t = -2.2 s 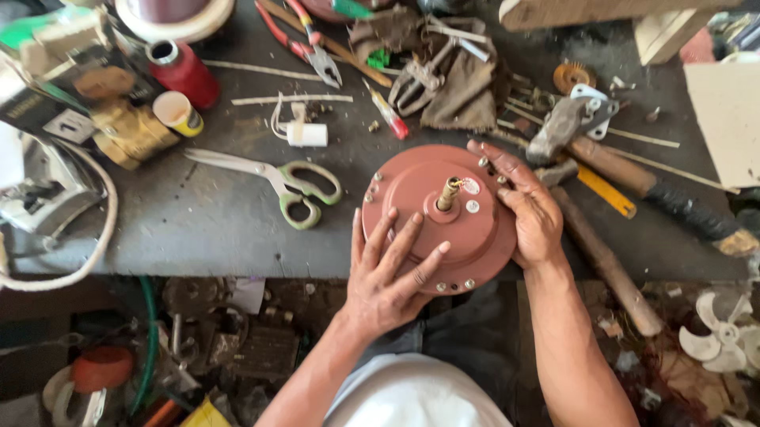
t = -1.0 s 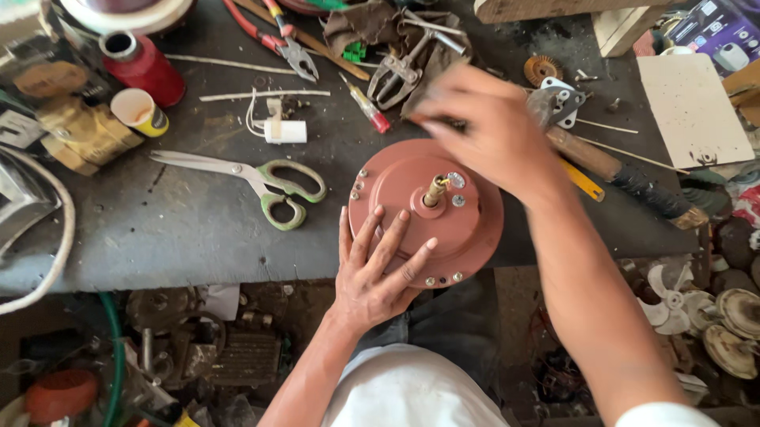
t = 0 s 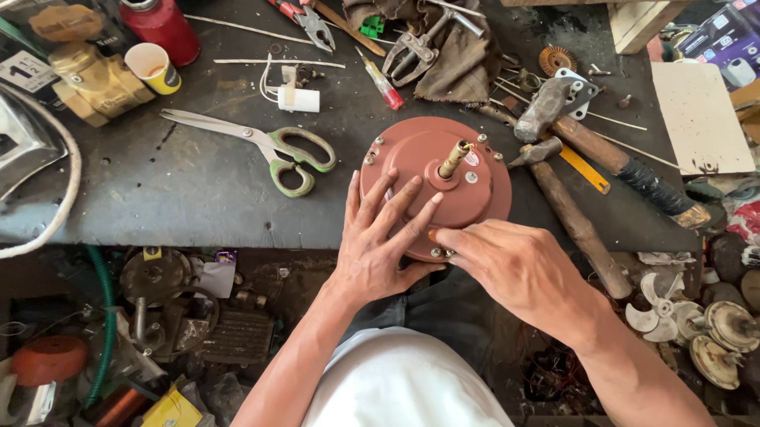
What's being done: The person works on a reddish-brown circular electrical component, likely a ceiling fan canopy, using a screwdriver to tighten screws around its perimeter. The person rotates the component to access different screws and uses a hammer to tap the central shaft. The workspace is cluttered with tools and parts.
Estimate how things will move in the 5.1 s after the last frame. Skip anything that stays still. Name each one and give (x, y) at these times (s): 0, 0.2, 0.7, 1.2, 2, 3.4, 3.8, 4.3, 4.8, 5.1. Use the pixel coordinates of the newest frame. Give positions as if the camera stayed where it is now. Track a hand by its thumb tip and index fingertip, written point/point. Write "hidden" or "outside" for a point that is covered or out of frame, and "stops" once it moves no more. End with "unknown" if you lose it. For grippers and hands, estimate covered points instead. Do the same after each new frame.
reddish-brown ceiling fan motor housing: (436, 187) (435, 188) (436, 190) (435, 184) (433, 185) (447, 197) (454, 200) stops
small red and yellow screwdriver: (382, 85) (382, 85) (382, 85) (382, 85) (382, 85) (525, 60) (528, 256) (514, 253) (502, 253) (513, 240)
small metal screw: (449, 253) (448, 255) (444, 254) (449, 252) hidden hidden (468, 267) stops
left hand: (438, 268)/(439, 198) (442, 267)/(436, 193) (445, 270)/(427, 189) (450, 271)/(385, 153) (390, 206)/(388, 162) (449, 280)/(398, 164) (463, 285)/(408, 168) stops
right hand: (455, 261)/(442, 230) (457, 258)/(446, 231) (451, 264)/(442, 230) (452, 256)/(450, 229) (464, 170)/(470, 141) (518, 65)/(535, 37) (529, 261)/(546, 225) (518, 262)/(530, 233) (491, 271)/(508, 226) (475, 258)/(520, 213)

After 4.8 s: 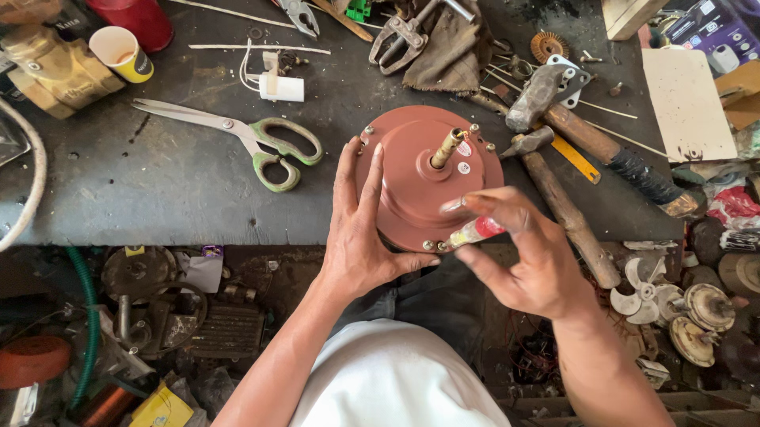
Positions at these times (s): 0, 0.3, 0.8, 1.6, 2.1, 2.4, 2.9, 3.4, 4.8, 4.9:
small red and yellow screwdriver: (473, 232) (484, 220) (478, 224) (471, 237) (467, 252) (478, 242) (503, 86) hidden hidden hidden
white capacitor with wires: (281, 88) (281, 88) (281, 88) (281, 88) (281, 88) (281, 88) (281, 88) (281, 88) (266, 23) (254, 25)
left hand: (440, 264)/(382, 147) (438, 262)/(379, 145) (438, 262)/(378, 145) (435, 263)/(380, 145) (435, 270)/(375, 146) (434, 269)/(365, 156) (395, 260)/(380, 207) (410, 253)/(384, 208) (402, 257)/(382, 207) (403, 256)/(383, 206)
right hand: (462, 251)/(476, 204) (445, 237)/(489, 191) (450, 237)/(477, 185) (464, 251)/(466, 213) (467, 264)/(460, 225) (461, 254)/(482, 216) (504, 100)/(506, 79) (385, 48)/(374, 11) (286, 37)/(265, 3) (296, 35)/(280, 13)

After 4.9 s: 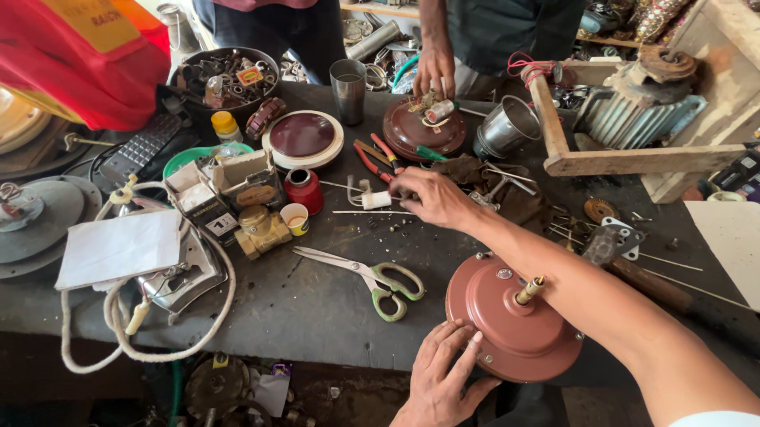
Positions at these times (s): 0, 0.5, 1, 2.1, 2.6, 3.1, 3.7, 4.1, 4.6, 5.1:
reddish-brown ceiling fan motor housing: (514, 316) (514, 318) (515, 315) (497, 300) (511, 311) (513, 318) (518, 327) (519, 320) (527, 316) (526, 313)
small metal screw: hidden hidden hidden hidden hidden (460, 249) (510, 249) (560, 250) (575, 375) (546, 382)
left hand: (497, 381)/(482, 334) (494, 383)/(480, 335) (473, 342)/(475, 330) (466, 317)/(468, 316) (462, 338)/(470, 321) (490, 366)/(468, 323) (497, 380)/(476, 332) (508, 383)/(475, 326) (517, 383)/(471, 295) (514, 381)/(466, 296)
right hand: (405, 205)/(396, 193) (403, 230)/(395, 223) (408, 243)/(402, 231) (414, 237)/(407, 226) (441, 230)/(431, 223) (453, 233)/(444, 227) (467, 238)/(460, 229) (542, 241)/(541, 228) (520, 354)/(510, 327) (511, 355)/(501, 323)

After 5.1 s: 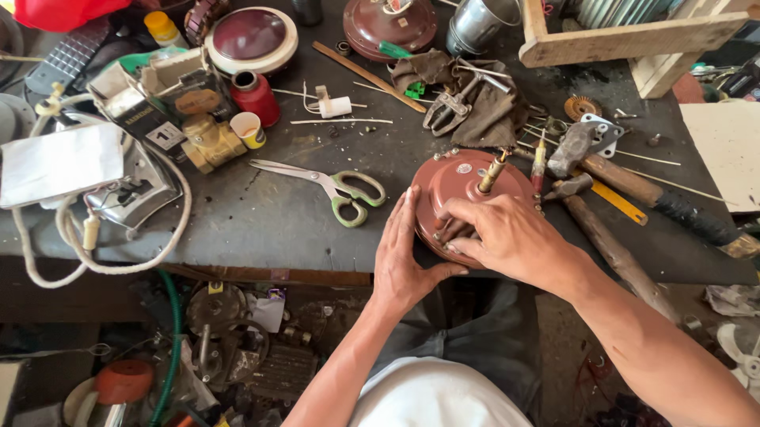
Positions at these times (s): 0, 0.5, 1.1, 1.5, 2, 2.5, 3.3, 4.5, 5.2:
small red and yellow screwdriver: (539, 163) (539, 163) (539, 163) (547, 147) (562, 197) (525, 220) (522, 224) (519, 226) (514, 233)
small metal screw: (448, 244) (468, 247) (497, 250) (497, 250) (497, 250) (497, 250) (497, 250) hidden hidden
left hand: (462, 272)/(411, 190) (464, 271)/(411, 189) (472, 276)/(425, 198) (483, 273)/(470, 200) (487, 272)/(486, 203) (488, 271)/(487, 201) (485, 269)/(483, 210) stops
right hand: (455, 245)/(446, 216) (449, 242)/(432, 213) (533, 183)/(532, 167) (550, 168)/(533, 163) (553, 202)/(563, 158) (510, 225)/(511, 193) (490, 242)/(486, 201) stops

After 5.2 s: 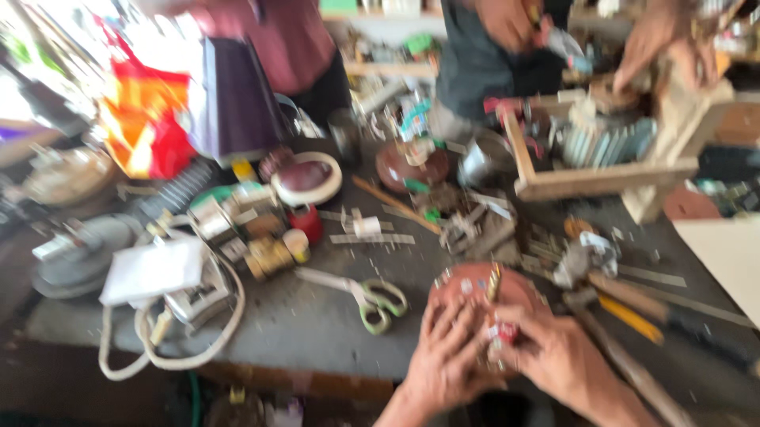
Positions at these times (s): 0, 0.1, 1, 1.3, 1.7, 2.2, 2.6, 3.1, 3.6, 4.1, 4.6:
reddish-brown ceiling fan motor housing: (489, 318) (488, 318) (480, 301) (483, 310) (487, 321) (490, 314) (489, 311) (489, 314) (490, 322) (495, 320) (501, 322)
small red and yellow screwdriver: (502, 337) (500, 336) (480, 328) (490, 338) (503, 339) (507, 331) (502, 335) (504, 338) (519, 338) (560, 278) (555, 286)
left hand: (501, 384)/(489, 326) (492, 372)/(486, 328) (467, 315)/(463, 304) (475, 328)/(468, 314) (503, 392)/(488, 327) (505, 382)/(493, 322) (504, 379)/(489, 325) (504, 381)/(490, 327) (507, 390)/(495, 324) (505, 388)/(530, 352) (478, 380)/(471, 304)
right hand: (499, 350)/(493, 310) (487, 344)/(482, 306) (484, 331)/(474, 314) (492, 342)/(475, 315) (498, 352)/(500, 320) (502, 341)/(495, 310) (504, 344)/(486, 317) (505, 349)/(485, 320) (507, 351)/(509, 316) (568, 295)/(568, 270) (503, 385)/(507, 333)

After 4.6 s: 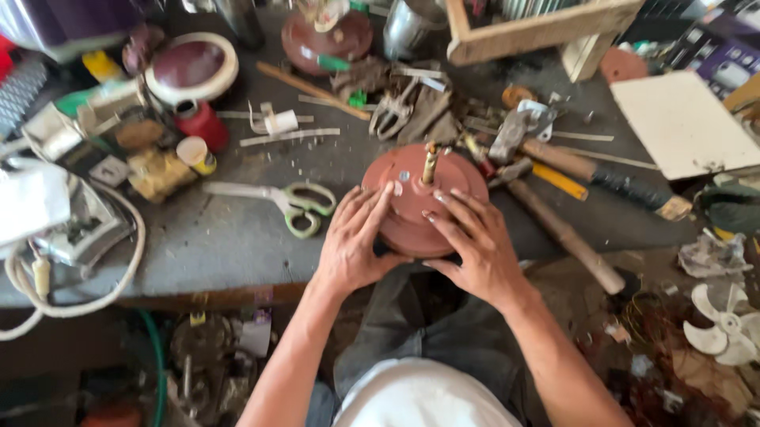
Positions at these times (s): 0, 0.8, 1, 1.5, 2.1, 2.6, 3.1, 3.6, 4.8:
reddish-brown ceiling fan motor housing: (424, 199) (438, 186) (438, 154) (445, 146) (451, 146) (449, 144) (457, 169) (456, 203) (410, 234)
small wooden-handled hammer: (556, 225) (556, 225) (556, 217) (557, 206) (485, 230) (500, 204) (566, 198) (581, 206) (581, 206)
left hand: (405, 260)/(390, 185) (443, 198)/(414, 132) (435, 111)/(421, 98) (445, 76)/(429, 96) (456, 72)/(439, 94) (445, 70)/(433, 92) (443, 130)/(436, 136) (444, 198)/(442, 164) (343, 207)/(346, 190)
right hand: (429, 261)/(429, 209) (447, 196)/(450, 148) (479, 162)/(496, 113) (568, 232)/(577, 205) (503, 248)/(502, 212) (507, 231)/(513, 197) (570, 220)/(586, 197) (474, 245)/(493, 193) (422, 292)/(451, 267)

